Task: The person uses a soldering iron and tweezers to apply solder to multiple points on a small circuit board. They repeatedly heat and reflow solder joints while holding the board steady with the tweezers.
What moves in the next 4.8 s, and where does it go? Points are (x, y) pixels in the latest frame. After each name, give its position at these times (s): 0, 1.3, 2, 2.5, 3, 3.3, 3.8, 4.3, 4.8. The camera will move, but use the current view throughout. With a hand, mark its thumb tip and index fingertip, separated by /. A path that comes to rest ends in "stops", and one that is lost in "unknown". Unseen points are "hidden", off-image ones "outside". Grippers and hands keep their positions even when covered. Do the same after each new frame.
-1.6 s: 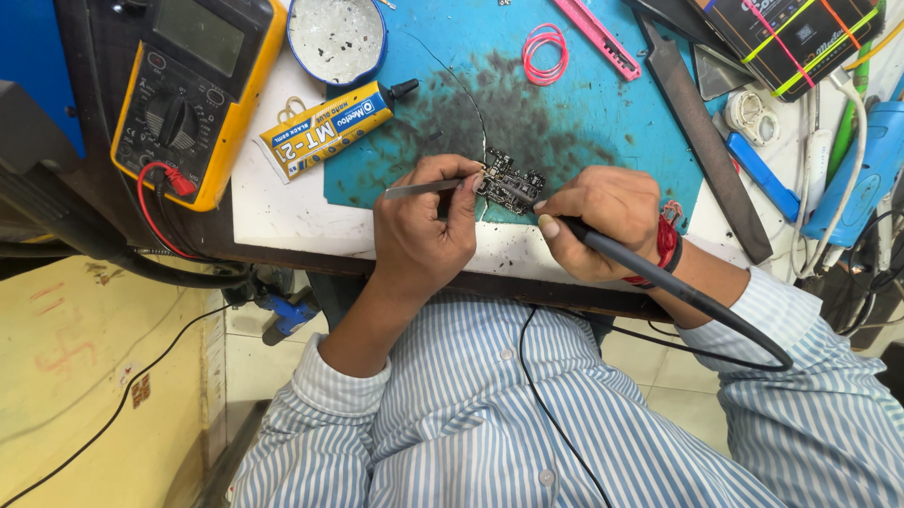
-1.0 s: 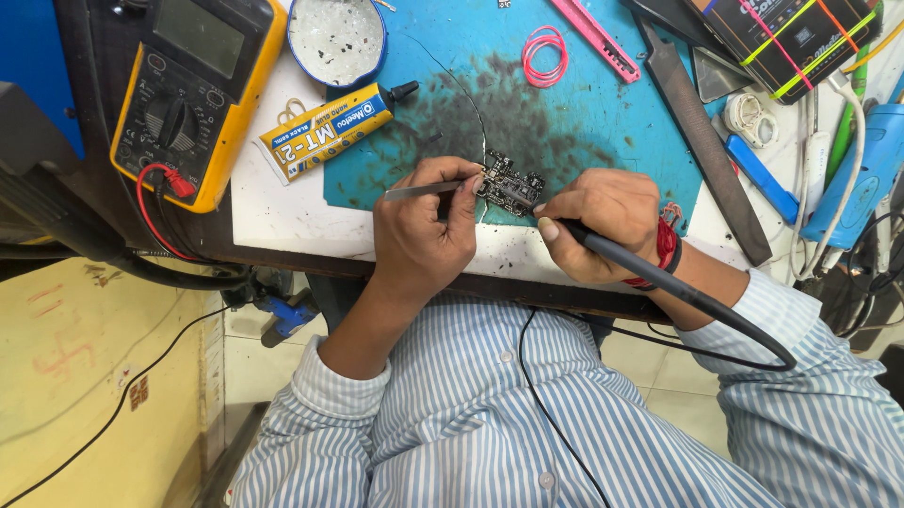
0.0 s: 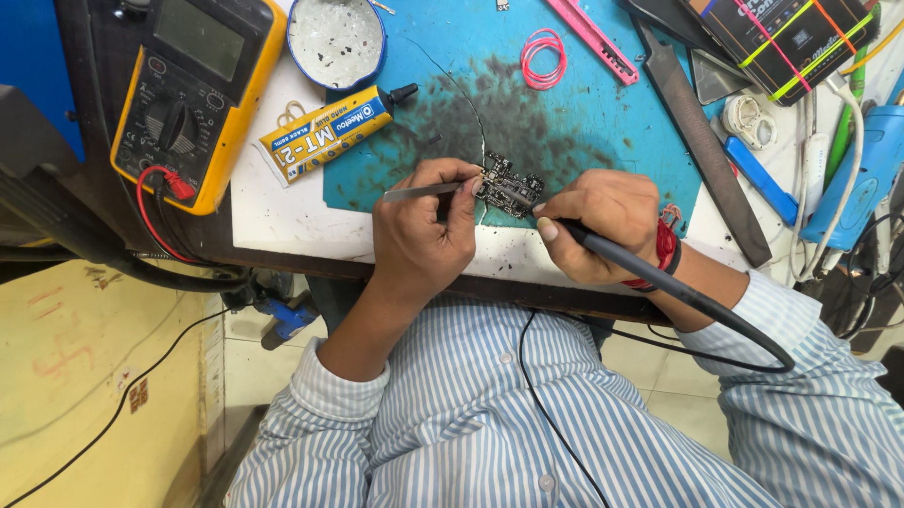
black soldering iron: (603, 247) (613, 223) (578, 219) (640, 208) (594, 240) (623, 213) (613, 228) (607, 237) (606, 238)
right hand: (546, 215)/(549, 212) (556, 190)/(565, 179) (540, 182)/(544, 165) (572, 155)/(580, 159) (564, 214)/(551, 195) (556, 179)/(572, 157) (543, 206)/(566, 198) (536, 211)/(563, 208) (535, 214)/(561, 208)

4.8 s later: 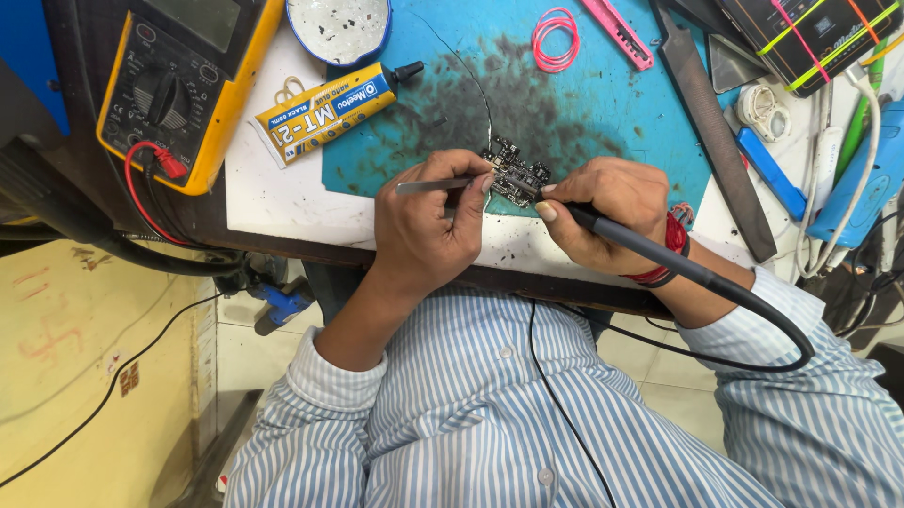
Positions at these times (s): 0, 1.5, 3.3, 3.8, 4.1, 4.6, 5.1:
black soldering iron: (609, 229) (596, 243) stops

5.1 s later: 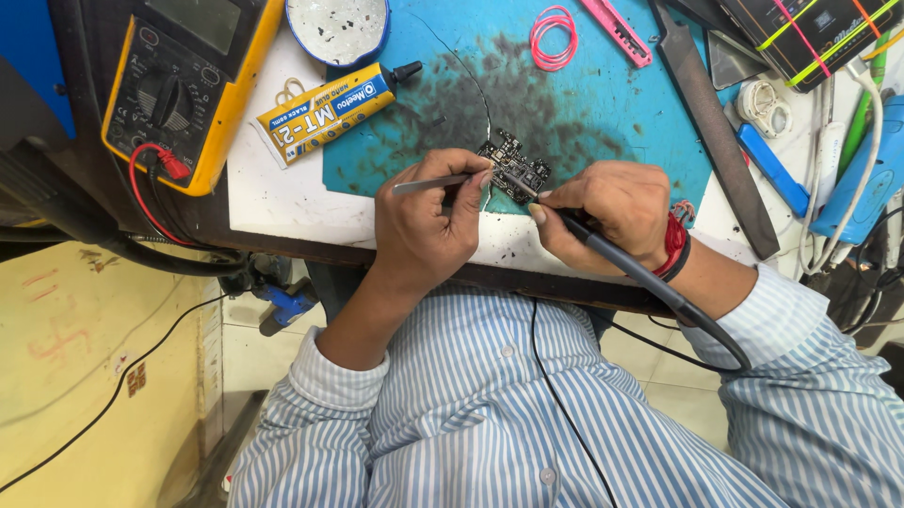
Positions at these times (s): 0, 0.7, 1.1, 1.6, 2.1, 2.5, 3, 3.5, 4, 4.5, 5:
right hand: (537, 208)/(552, 204) (535, 216)/(551, 210) (533, 214)/(550, 207) (542, 193)/(570, 180) (544, 207)/(561, 197) (539, 208)/(555, 196) (538, 209)/(555, 200) (540, 209)/(556, 201) (540, 210)/(553, 203) stops

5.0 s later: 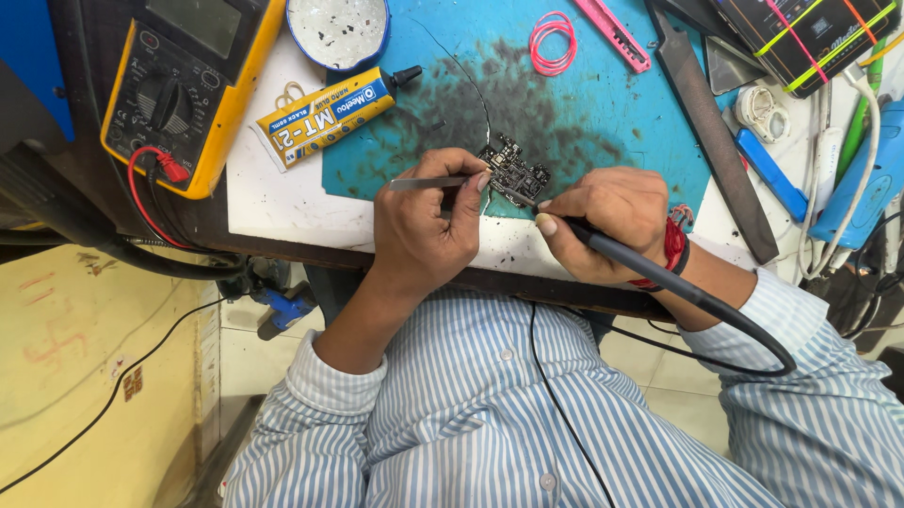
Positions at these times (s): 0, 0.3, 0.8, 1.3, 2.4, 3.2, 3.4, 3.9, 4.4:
black soldering iron: (605, 244) (606, 244) (612, 246) (611, 245) (583, 202) (579, 205) (620, 185) (634, 221) (632, 225)
metal tweezers: (434, 182) (433, 180) (434, 181) (437, 185) (420, 182) (431, 187) (448, 199) (445, 190) (451, 196)
left hand: (483, 172)/(474, 168) (484, 172)/(474, 168) (484, 171)/(475, 167) (487, 176)/(477, 172) (478, 168)/(468, 162) (491, 174)/(480, 164) (502, 183)/(497, 166) (492, 177)/(486, 170) (496, 184)/(491, 175)
right hand: (540, 216)/(551, 210) (542, 215)/(555, 210) (553, 214)/(564, 211) (552, 213)/(563, 211) (557, 181)/(554, 147) (533, 202)/(550, 130) (577, 169)/(600, 122) (572, 185)/(586, 185) (567, 191)/(581, 191)

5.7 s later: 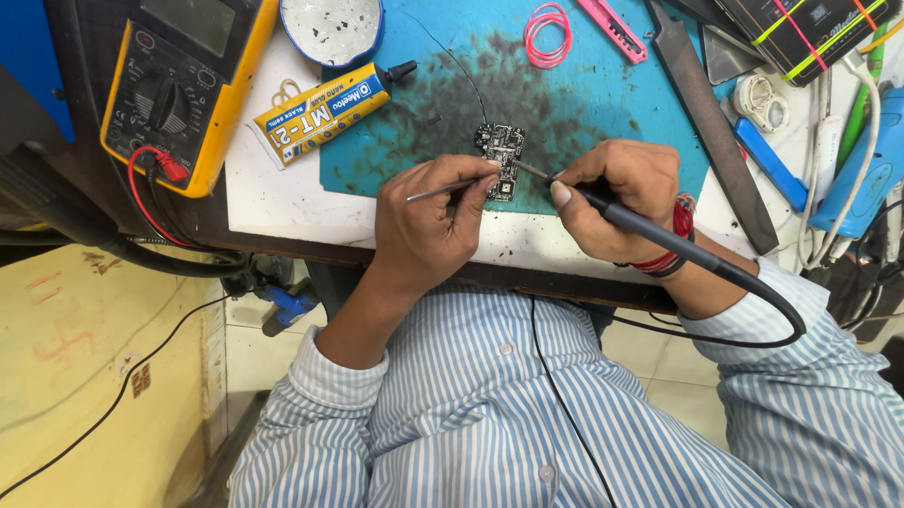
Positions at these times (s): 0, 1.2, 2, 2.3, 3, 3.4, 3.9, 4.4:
black soldering iron: (626, 217) (555, 189) (553, 192) (553, 194) (558, 191) (552, 197) (578, 187) (634, 180)
metal tweezers: (446, 189) (447, 183) (443, 179) (443, 181) (428, 180) stops
left hand: (493, 177)/(487, 169) (492, 172)/(486, 162) (491, 168)/(484, 158) (492, 170)/(484, 158) (483, 165)/(477, 153) stops
right hand: (561, 185)/(574, 183) (524, 190)/(527, 128) (519, 183)/(524, 126) (524, 179)/(525, 128) (533, 178)/(530, 130) (509, 197)/(521, 133) (533, 195)/(567, 117) (571, 162)/(582, 132)

